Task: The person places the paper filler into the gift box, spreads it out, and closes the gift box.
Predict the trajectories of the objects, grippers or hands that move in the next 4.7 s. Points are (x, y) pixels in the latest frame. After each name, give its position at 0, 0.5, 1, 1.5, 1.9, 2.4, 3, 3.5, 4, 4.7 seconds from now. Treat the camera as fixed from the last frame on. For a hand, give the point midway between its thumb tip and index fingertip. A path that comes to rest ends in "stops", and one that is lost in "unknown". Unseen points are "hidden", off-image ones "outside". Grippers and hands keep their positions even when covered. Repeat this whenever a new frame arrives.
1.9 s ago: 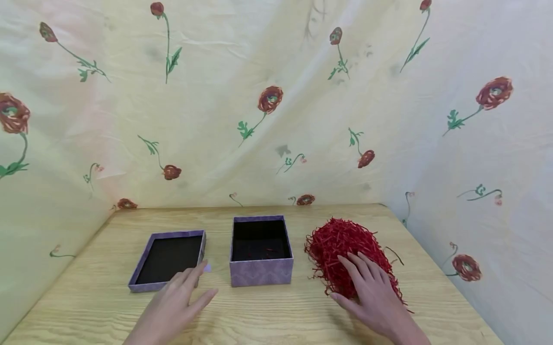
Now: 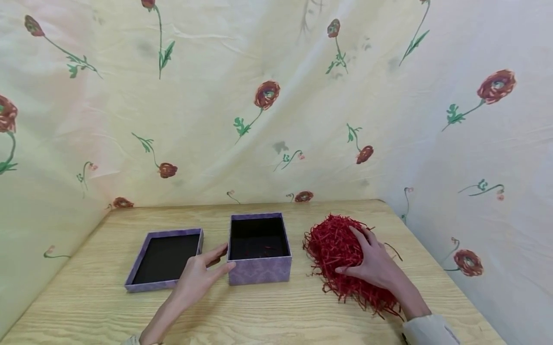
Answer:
red shredded paper filler: (342, 255) (341, 254) (340, 255) (341, 255) (343, 255) (346, 250) (347, 243) (340, 237) (332, 231) (319, 224)
right hand: (353, 247) (350, 250) (355, 252) (359, 252) (362, 248) (367, 242) (368, 233) (362, 225) (353, 219) (340, 214)

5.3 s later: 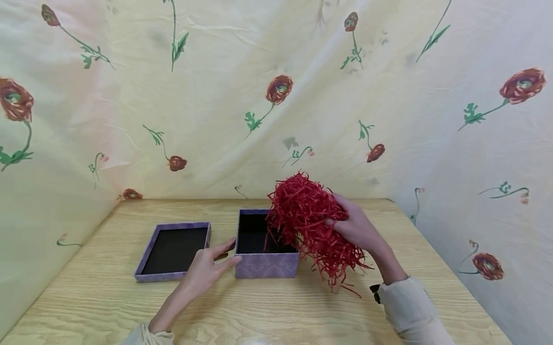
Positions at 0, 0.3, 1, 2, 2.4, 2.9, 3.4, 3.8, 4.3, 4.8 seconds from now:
red shredded paper filler: (311, 221) (301, 223) (279, 231) (268, 236) (266, 238) (274, 235) (266, 233) (261, 232) (261, 232) (268, 233)
right hand: (332, 209) (322, 212) (292, 219) (264, 237) (268, 230) (301, 242) (282, 238) (269, 237) (265, 237) (298, 236)

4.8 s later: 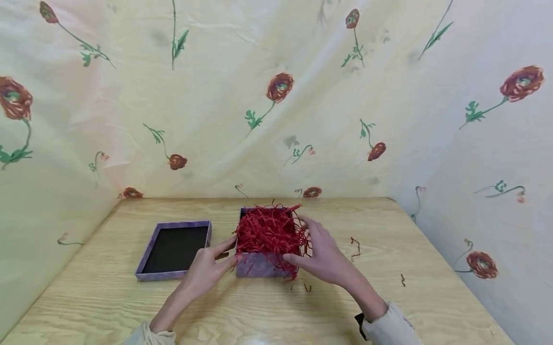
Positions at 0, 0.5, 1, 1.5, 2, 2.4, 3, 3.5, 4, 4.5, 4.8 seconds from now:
red shredded paper filler: (269, 232) (270, 233) (269, 231) (260, 230) (259, 229) (258, 230) (266, 222) (263, 223) (269, 220) stops
right hand: (299, 235) (304, 254) (301, 242) (275, 238) (279, 243) (271, 230) (258, 239) (260, 240) (253, 251) (258, 242) (259, 248)

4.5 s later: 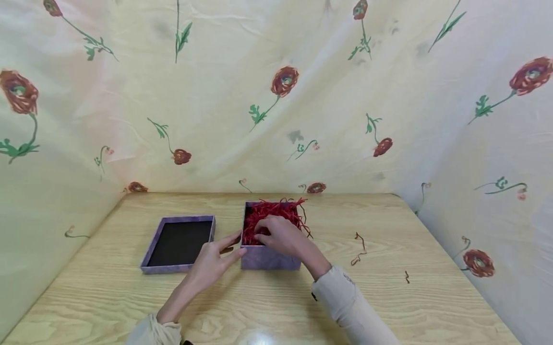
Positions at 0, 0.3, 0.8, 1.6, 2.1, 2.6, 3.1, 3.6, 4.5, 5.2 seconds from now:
red shredded paper filler: (270, 217) (272, 217) (272, 228) (267, 229) (261, 229) (259, 229) (265, 229) (268, 228) (269, 230) (262, 230)
right hand: (262, 237) (263, 244) (293, 202) (286, 219) (275, 237) (272, 230) (291, 237) (285, 258) (307, 234) (277, 220)

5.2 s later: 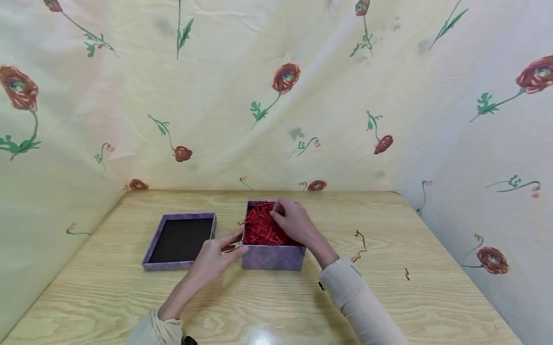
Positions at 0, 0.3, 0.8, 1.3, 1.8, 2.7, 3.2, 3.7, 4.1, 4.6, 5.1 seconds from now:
long red paper strand: (362, 244) (362, 244) (362, 244) (362, 244) (360, 246) (307, 200) hidden hidden hidden hidden hidden
right hand: (280, 216) (278, 216) (326, 214) (372, 232) (368, 237) (314, 192) (299, 201) (367, 218) (402, 245) (425, 269) (418, 276)

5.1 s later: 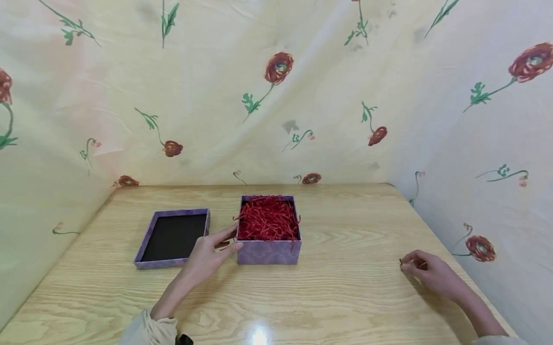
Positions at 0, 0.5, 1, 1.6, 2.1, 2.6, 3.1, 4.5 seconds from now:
short red paper strand: (401, 263) (400, 265) (384, 254) (343, 232) (297, 218) hidden hidden hidden
right hand: (411, 266) (410, 267) (395, 256) (353, 235) (307, 220) (289, 222) (254, 234) (294, 227)

